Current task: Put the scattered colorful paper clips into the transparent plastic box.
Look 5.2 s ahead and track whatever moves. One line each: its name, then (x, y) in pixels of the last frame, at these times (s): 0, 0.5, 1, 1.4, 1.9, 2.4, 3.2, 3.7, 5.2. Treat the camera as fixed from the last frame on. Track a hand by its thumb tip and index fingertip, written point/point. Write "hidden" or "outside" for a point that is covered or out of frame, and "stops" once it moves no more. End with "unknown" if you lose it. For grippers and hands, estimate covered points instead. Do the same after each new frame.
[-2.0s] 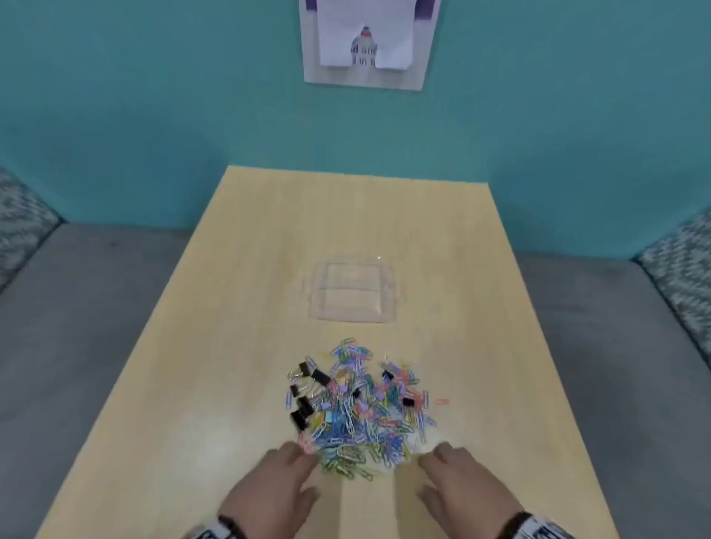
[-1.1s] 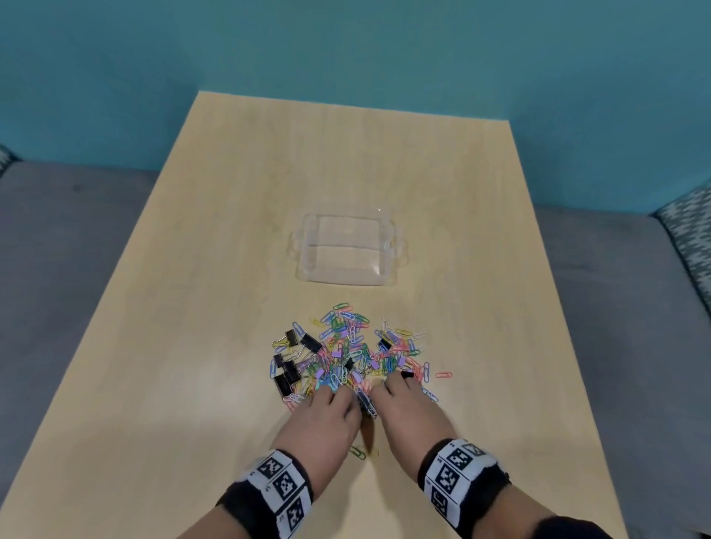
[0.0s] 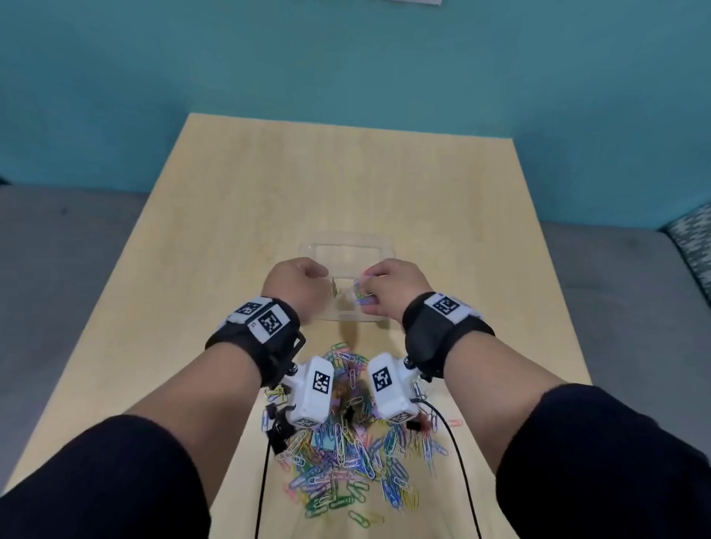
pile of colorful paper clips: (353, 442) (353, 442) (352, 438) (351, 413) (352, 416) (355, 436) (355, 436) (362, 438) (356, 429)
left hand: (324, 283)/(328, 279) outside/(327, 507) outside/(347, 502) (325, 496)/(352, 451) (334, 498)/(341, 490) (331, 339)/(329, 341) (326, 354)/(335, 344) (349, 377)/(358, 351) (324, 332)/(321, 320)
right hand: (360, 279)/(363, 278) (455, 479)/(447, 436) (405, 536)/(400, 473) (395, 486)/(372, 458) (396, 462)/(394, 468) (386, 336)/(390, 335) (414, 359)/(407, 352) (431, 390)/(417, 372) (415, 332)/(415, 330)

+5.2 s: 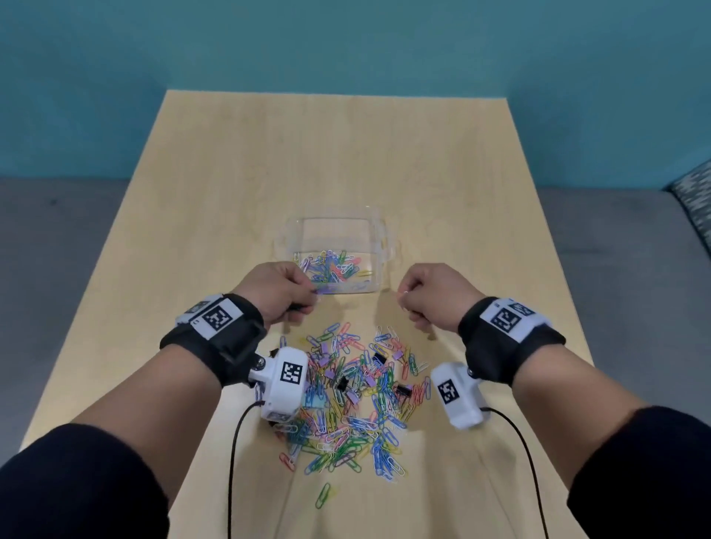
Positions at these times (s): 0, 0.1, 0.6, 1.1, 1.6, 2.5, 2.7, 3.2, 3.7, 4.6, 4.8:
pile of colorful paper clips: (351, 398) (351, 398) (351, 398) (351, 398) (341, 378) (342, 385) (341, 381) (340, 399) (340, 399) (339, 377) (339, 381)
left hand: (312, 305)/(307, 293) (312, 282)/(309, 271) (297, 335)/(310, 328) outside/(332, 508) (336, 452)/(350, 416) (327, 422)/(328, 426) (328, 423)/(326, 432) (317, 267)/(318, 267) (274, 458)/(272, 459) (317, 456)/(333, 435) (315, 467)/(331, 445)
right hand: (404, 300)/(403, 299) (386, 274)/(385, 275) (444, 328)/(430, 319) (425, 446)/(416, 411) (373, 453)/(363, 430) (388, 442)/(377, 422) (396, 439)/(376, 428) (375, 279)/(375, 275) (422, 451)/(413, 423) (363, 451)/(348, 436) (372, 447)/(363, 442)

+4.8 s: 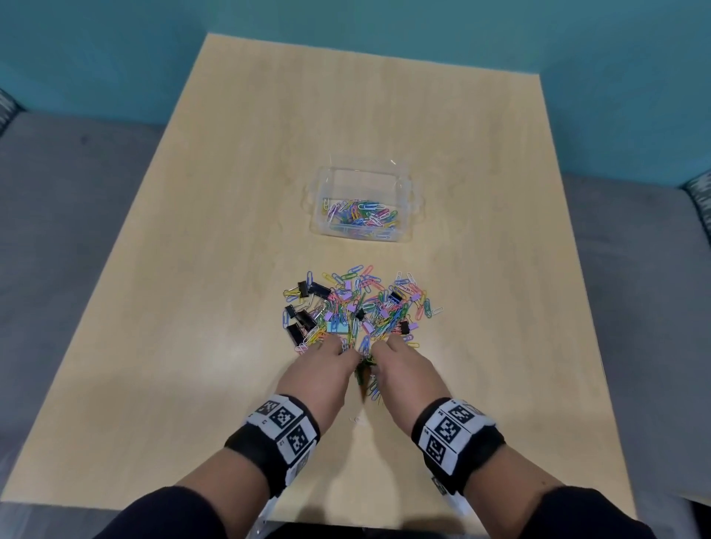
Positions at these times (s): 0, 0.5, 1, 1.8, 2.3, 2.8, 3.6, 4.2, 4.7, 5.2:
left hand: (333, 384)/(349, 367) (353, 365)/(348, 365) (348, 222)/(342, 221) (337, 466)/(341, 454) (347, 396)/(342, 336) (326, 373)/(346, 364) (339, 301)/(347, 300) (327, 254)/(330, 253) (344, 394)/(346, 396) (344, 365)/(355, 339)
right hand: (386, 371)/(379, 365) (389, 364)/(392, 363) (396, 231)/(402, 228) (408, 455)/(393, 447) (369, 401)/(380, 346) (394, 376)/(371, 358) (393, 307)/(394, 301) (416, 251)/(408, 254) (376, 387)/(369, 389) (374, 366)/(364, 345)

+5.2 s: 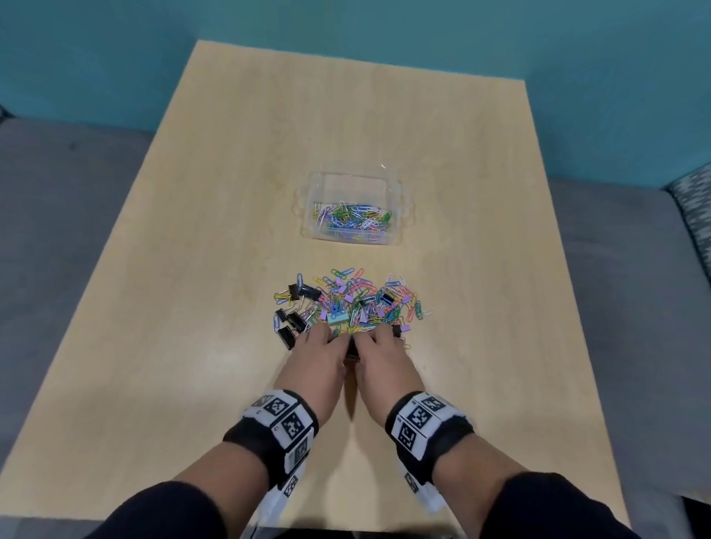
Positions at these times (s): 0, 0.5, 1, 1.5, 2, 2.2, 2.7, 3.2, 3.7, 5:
left hand: (335, 368)/(347, 342) (336, 363)/(340, 366) (329, 282)/(331, 280) (324, 200)/(325, 191) (331, 417)/(339, 378) (340, 389)/(341, 338) (337, 357)/(340, 358) (336, 356)/(339, 358) (336, 228)/(334, 221) (330, 403)/(337, 379)
right hand: (366, 368)/(355, 348) (379, 368)/(374, 364) (394, 290)/(391, 289) (394, 207)/(388, 201) (437, 370)/(416, 335) (434, 380)/(424, 347) (369, 369)/(357, 350) (374, 352)/(380, 359) (384, 232)/(389, 232) (413, 395)/(399, 370)

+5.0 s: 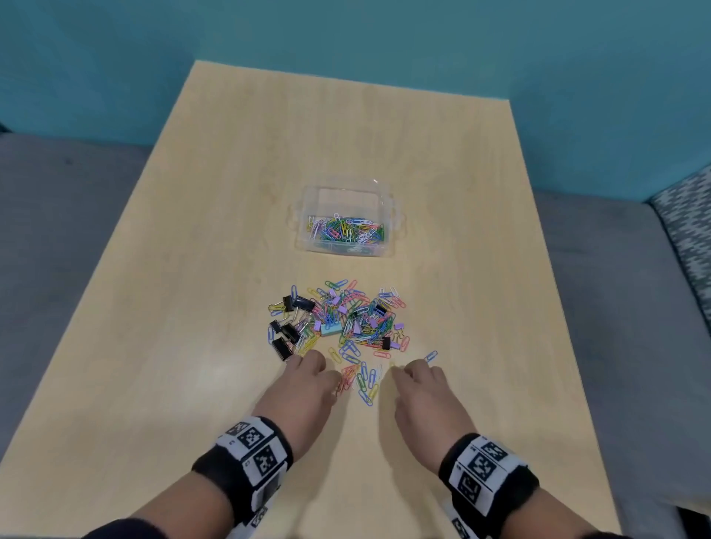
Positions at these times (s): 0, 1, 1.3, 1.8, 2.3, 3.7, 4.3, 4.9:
pile of colorful paper clips: (351, 322) (348, 315) (348, 313) (352, 316) (352, 316) (359, 337) (355, 338) (348, 340)
left hand: (324, 415)/(331, 390) (324, 374)/(339, 365) (330, 365)/(340, 361) (334, 214)/(327, 221) (339, 278)/(331, 274) (326, 307)/(338, 302) (337, 216)/(337, 210) (299, 301)/(318, 300)
right hand: (406, 405)/(392, 380) (376, 382)/(363, 366) (375, 379)/(363, 363) (379, 225)/(373, 224) (379, 285)/(390, 277) (393, 294)/(388, 292) (377, 210)/(375, 207) (398, 313)/(360, 294)

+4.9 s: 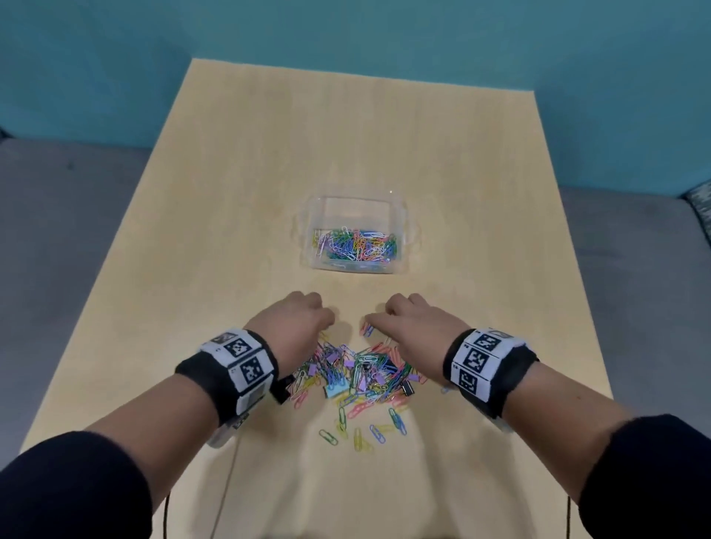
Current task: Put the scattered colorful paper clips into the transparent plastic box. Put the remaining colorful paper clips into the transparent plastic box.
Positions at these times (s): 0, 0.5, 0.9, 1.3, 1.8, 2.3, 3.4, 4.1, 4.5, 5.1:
left hand: (304, 328)/(325, 325) (310, 355)/(324, 344) (328, 348)/(324, 345) (323, 323)/(314, 324) (350, 225)/(338, 215) (324, 462)/(321, 431) (350, 421)/(369, 400) (344, 324)/(337, 332) (347, 229)/(347, 218) (347, 496)/(336, 435)
right hand: (413, 340)/(370, 319) (401, 373)/(376, 338) (392, 351)/(389, 347) (399, 334)/(402, 334) (369, 234)/(379, 232) (419, 458)/(425, 454) (393, 430)/(390, 422) (404, 348)/(404, 346) (382, 232)/(384, 229) (423, 485)/(433, 426)

